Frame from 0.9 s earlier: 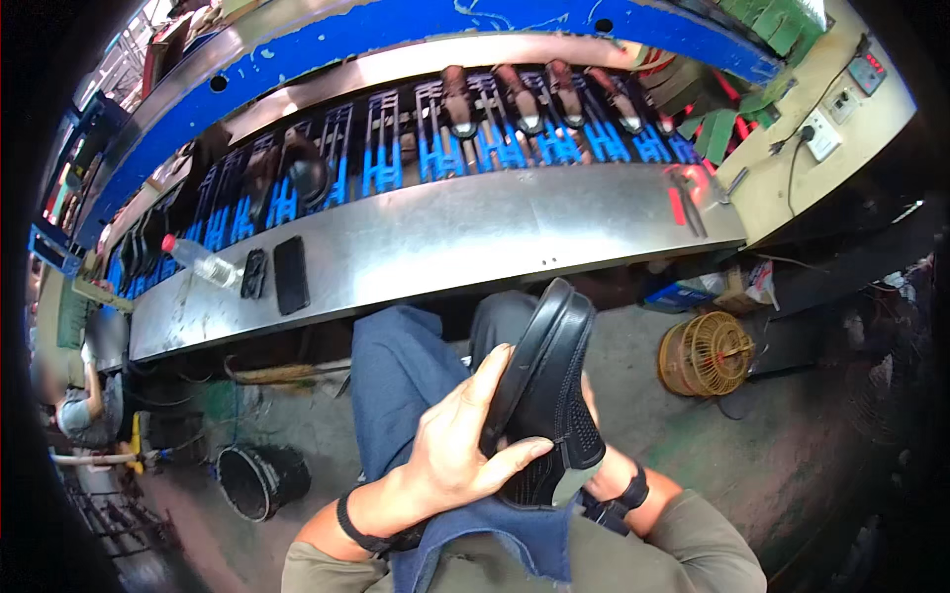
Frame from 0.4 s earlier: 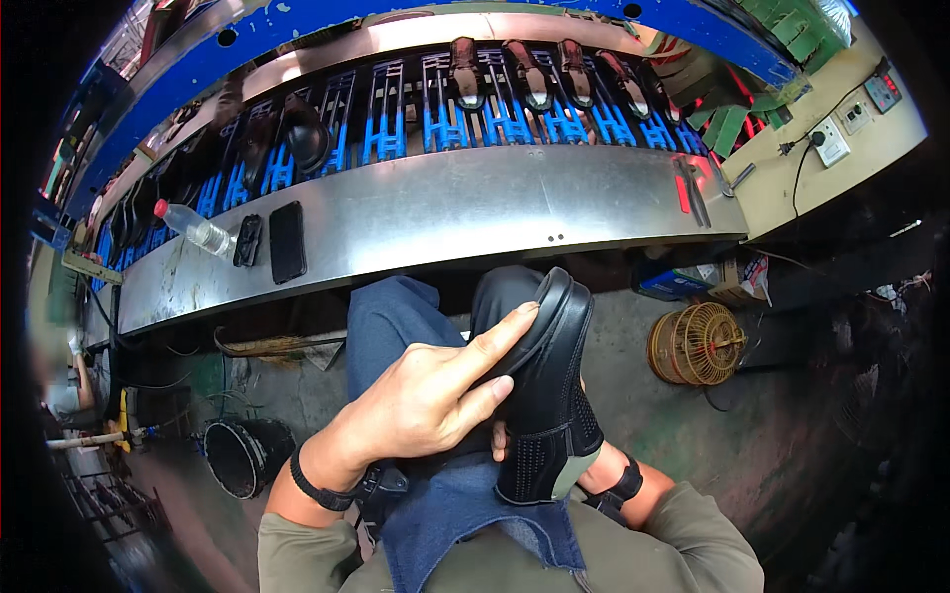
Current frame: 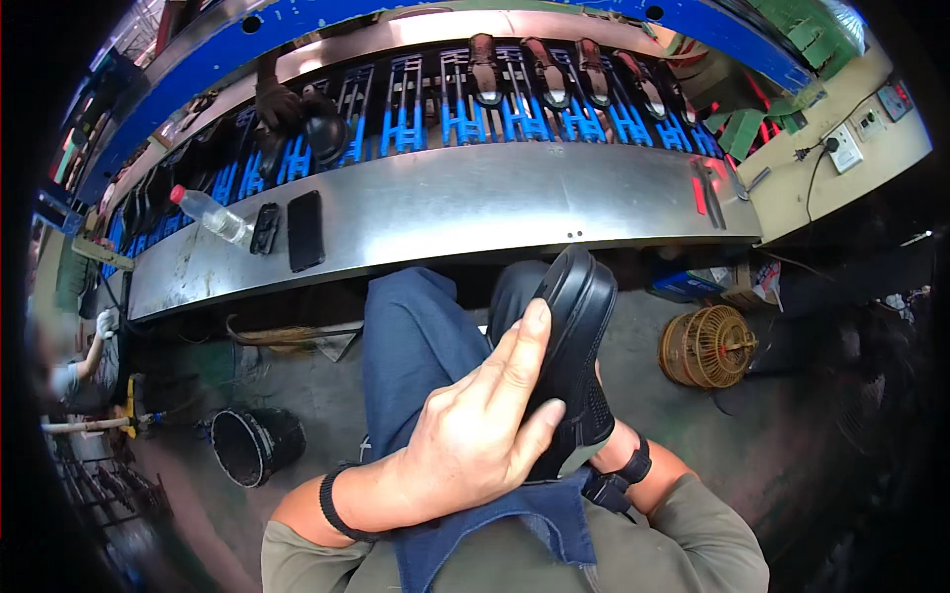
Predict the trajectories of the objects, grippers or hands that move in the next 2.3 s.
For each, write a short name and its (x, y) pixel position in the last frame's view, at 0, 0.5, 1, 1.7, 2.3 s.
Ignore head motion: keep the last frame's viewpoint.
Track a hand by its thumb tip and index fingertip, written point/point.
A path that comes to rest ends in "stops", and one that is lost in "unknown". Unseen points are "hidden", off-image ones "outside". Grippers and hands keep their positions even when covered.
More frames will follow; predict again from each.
black shoe on a green last: (572, 368) (413, 379) (472, 405) (467, 416) (466, 385)
left hand: (549, 410)/(528, 304) (358, 350)/(406, 301) (475, 374)/(418, 280) (446, 357)/(410, 290) (416, 309)/(459, 303)
right hand: (580, 324)/(520, 316) (494, 395)/(497, 351) (479, 401)/(480, 312) (493, 415)/(466, 326) (534, 444)/(499, 413)

